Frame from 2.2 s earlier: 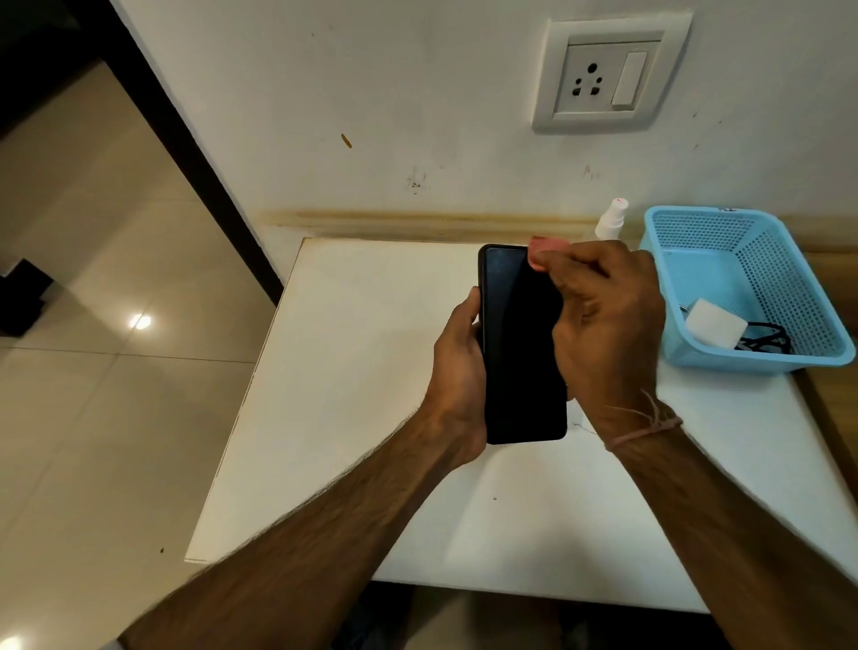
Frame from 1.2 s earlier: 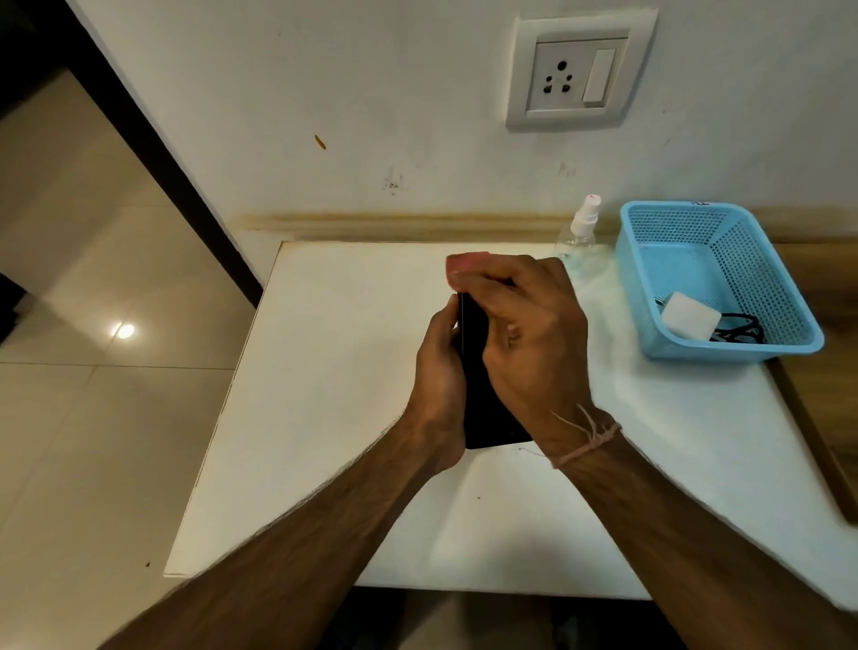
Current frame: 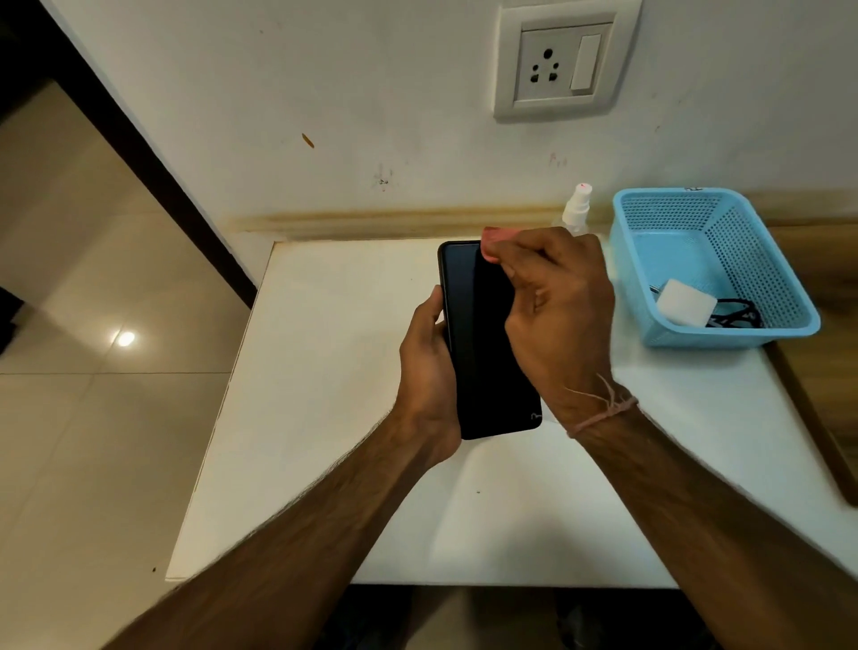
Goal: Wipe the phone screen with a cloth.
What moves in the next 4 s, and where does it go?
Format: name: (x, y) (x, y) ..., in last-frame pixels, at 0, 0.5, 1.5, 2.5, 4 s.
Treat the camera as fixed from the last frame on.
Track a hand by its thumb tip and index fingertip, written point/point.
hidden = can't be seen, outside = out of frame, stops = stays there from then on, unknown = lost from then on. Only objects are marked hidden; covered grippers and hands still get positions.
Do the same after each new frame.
black smartphone: (488, 339) (488, 340) (471, 350) (481, 335) (469, 337)
red cleaning cloth: (499, 240) (489, 245) (457, 263) (483, 243) (447, 266)
left hand: (445, 288)/(500, 310) (449, 292)/(502, 310) (446, 294)/(496, 306) (443, 287)/(495, 300) (440, 288)/(493, 294)
right hand: (507, 262)/(495, 237) (486, 270)/(476, 243) (464, 290)/(450, 264) (501, 283)/(484, 239) (480, 293)/(447, 260)

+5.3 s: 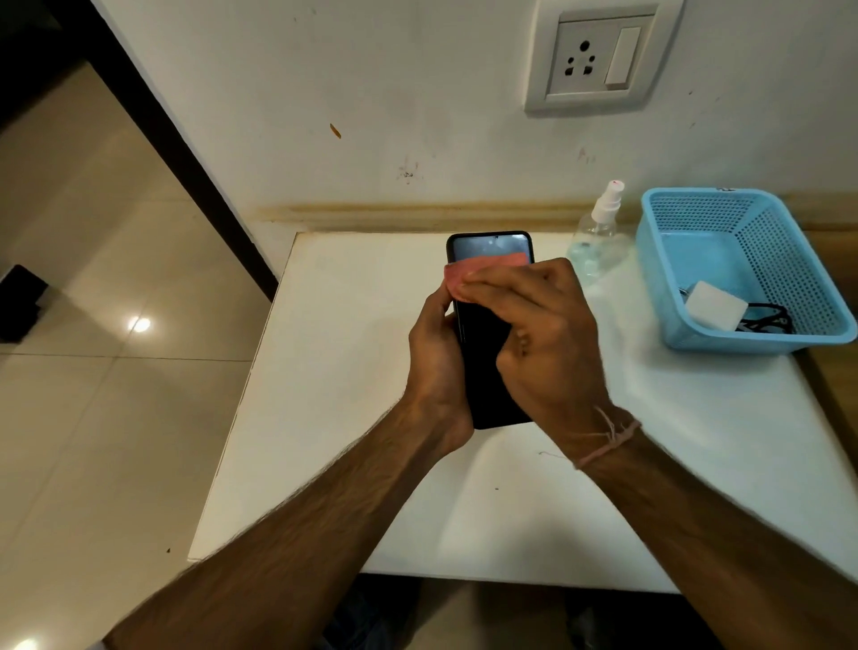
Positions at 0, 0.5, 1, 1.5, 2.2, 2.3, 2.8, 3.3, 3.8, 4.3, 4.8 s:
black smartphone: (492, 332) (497, 331) (488, 336) (483, 329) (477, 321) (487, 326) (469, 314) (480, 319) (481, 325) stops
red cleaning cloth: (480, 272) (500, 266) (488, 286) (461, 278) (469, 289) (505, 265) (478, 295) (471, 303) (461, 290) (460, 291) (464, 283)
left hand: (461, 283)/(514, 292) (457, 283)/(511, 297) (444, 282)/(504, 291) (453, 285)/(504, 294) (439, 275)/(502, 289) (445, 277)/(506, 289) (427, 271)/(494, 284) (430, 274)/(500, 289) (436, 275)/(505, 288) stops
right hand: (514, 300)/(478, 269) (536, 302)/(496, 259) (497, 302)/(475, 267) (464, 320)/(447, 273) (477, 327)/(469, 274) (492, 308)/(495, 254) (481, 325)/(478, 276) (474, 339)/(464, 297) (462, 331)/(451, 284) stops

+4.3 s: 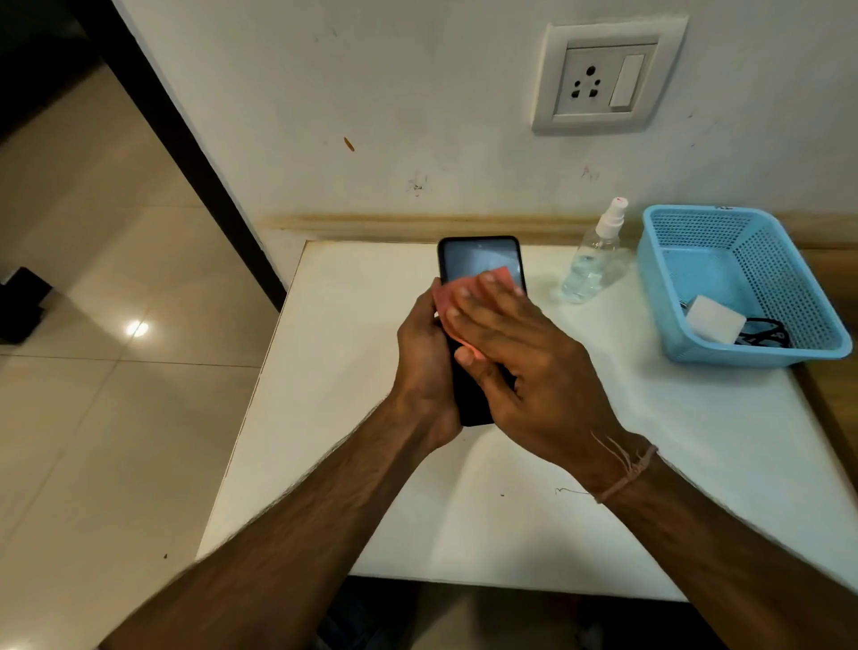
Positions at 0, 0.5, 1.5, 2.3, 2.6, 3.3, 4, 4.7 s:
black smartphone: (488, 331) (492, 334) (503, 353) (480, 329) (504, 343) (478, 308) (479, 320) (492, 320)
red cleaning cloth: (471, 300) (474, 293) (524, 268) (465, 311) (504, 279) (477, 344) (487, 400) (489, 358)
left hand: (445, 284)/(509, 295) (449, 285)/(511, 295) (471, 293)/(527, 311) (436, 281)/(507, 290) (468, 289)/(526, 306) (435, 270)/(507, 288) (434, 271)/(509, 289) (442, 276)/(516, 295)
right hand: (468, 343)/(459, 297) (466, 340)/(459, 292) (498, 311)/(500, 261) (470, 342)/(463, 298) (487, 325)/(484, 275) (465, 416)/(453, 354) (471, 462)/(466, 390) (479, 402)/(473, 340)

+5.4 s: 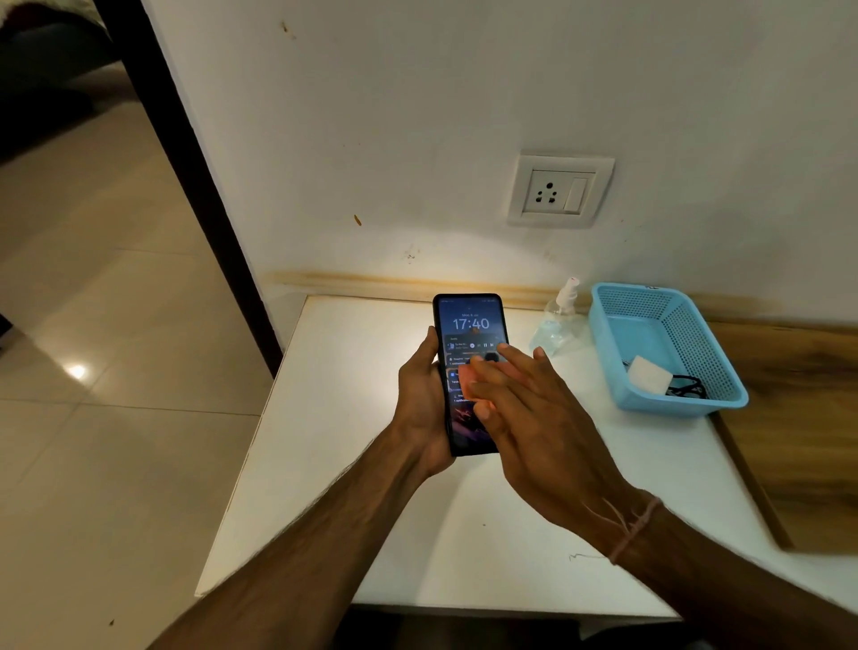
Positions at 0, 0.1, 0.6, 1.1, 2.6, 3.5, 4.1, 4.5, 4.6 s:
red cleaning cloth: (473, 378) (475, 367) (475, 337) (473, 353) (478, 351) (471, 371) (501, 320) (480, 339) (476, 315)
right hand: (481, 397)/(475, 368) (480, 381)/(475, 352) (454, 367)/(453, 334) (457, 388)/(452, 355) (462, 389)/(461, 345) (466, 393)/(463, 360) (490, 337)/(485, 303) (480, 373)/(473, 336) (473, 354)/(457, 325)

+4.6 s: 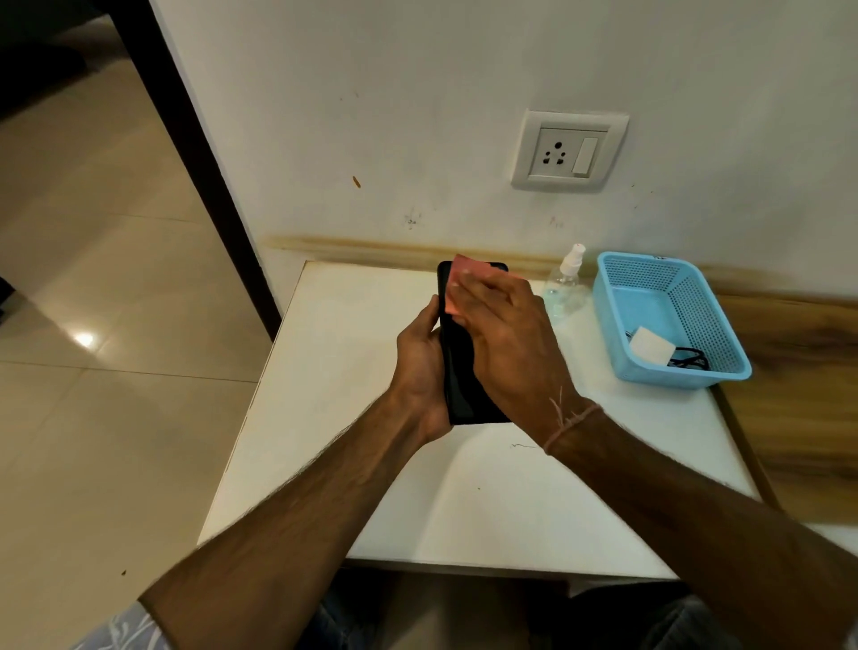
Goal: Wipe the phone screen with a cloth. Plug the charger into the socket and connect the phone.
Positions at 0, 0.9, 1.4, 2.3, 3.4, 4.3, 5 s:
black smartphone: (472, 346) (470, 341) (472, 339) (479, 342) (478, 357) (491, 351) (502, 342)
red cleaning cloth: (476, 280) (471, 379) (471, 369) (484, 392) (558, 355) (593, 379) (593, 379)
left hand: (441, 299)/(496, 314) (437, 296)/(500, 320) (438, 297)/(497, 321) (447, 300)/(507, 327) (444, 312)/(504, 330) (447, 311)/(512, 328) (448, 303)/(498, 316)
right hand: (471, 320)/(456, 290) (466, 440)/(451, 389) (464, 425)/(449, 372) (487, 427)/(468, 383) (587, 391)/(549, 353) (535, 335)/(505, 347) (544, 329)/(531, 338)

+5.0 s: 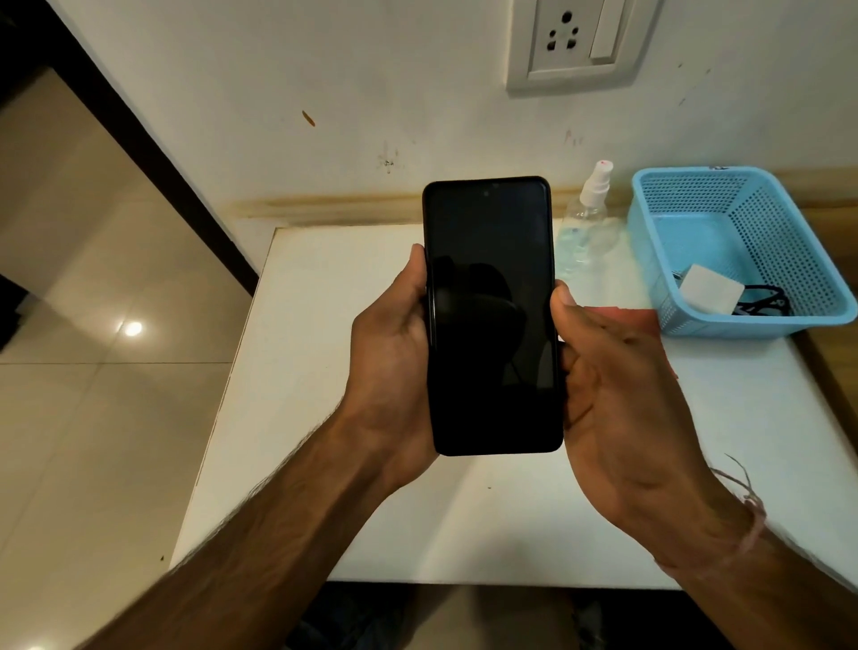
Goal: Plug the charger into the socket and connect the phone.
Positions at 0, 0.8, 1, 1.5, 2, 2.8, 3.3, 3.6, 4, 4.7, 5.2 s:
black smartphone: (493, 315) (493, 314) (491, 315) (482, 349) (494, 356) (530, 404) stops
white charger with black cable: (715, 291) (715, 291) (715, 291) (715, 291) (715, 291) (715, 291) (733, 293) (728, 284) (758, 213) outside outside
left hand: (418, 266)/(494, 274) (421, 262)/(492, 275) (425, 265)/(489, 283) (418, 283)/(469, 303) (432, 276)/(434, 310) (725, 260)/(708, 245) (725, 290)/(709, 276) (716, 300)/(713, 266) (763, 252)/(746, 199) outside outside
right hand: (553, 291)/(528, 310) (557, 297)/(527, 310) (537, 292)/(496, 301) (520, 327)/(514, 334) (526, 335)/(516, 337) (765, 271)/(743, 238) (727, 306)/(729, 288) (719, 305)/(724, 281) (789, 250)/(784, 213) (828, 87)/outside (740, 296)/(713, 215)

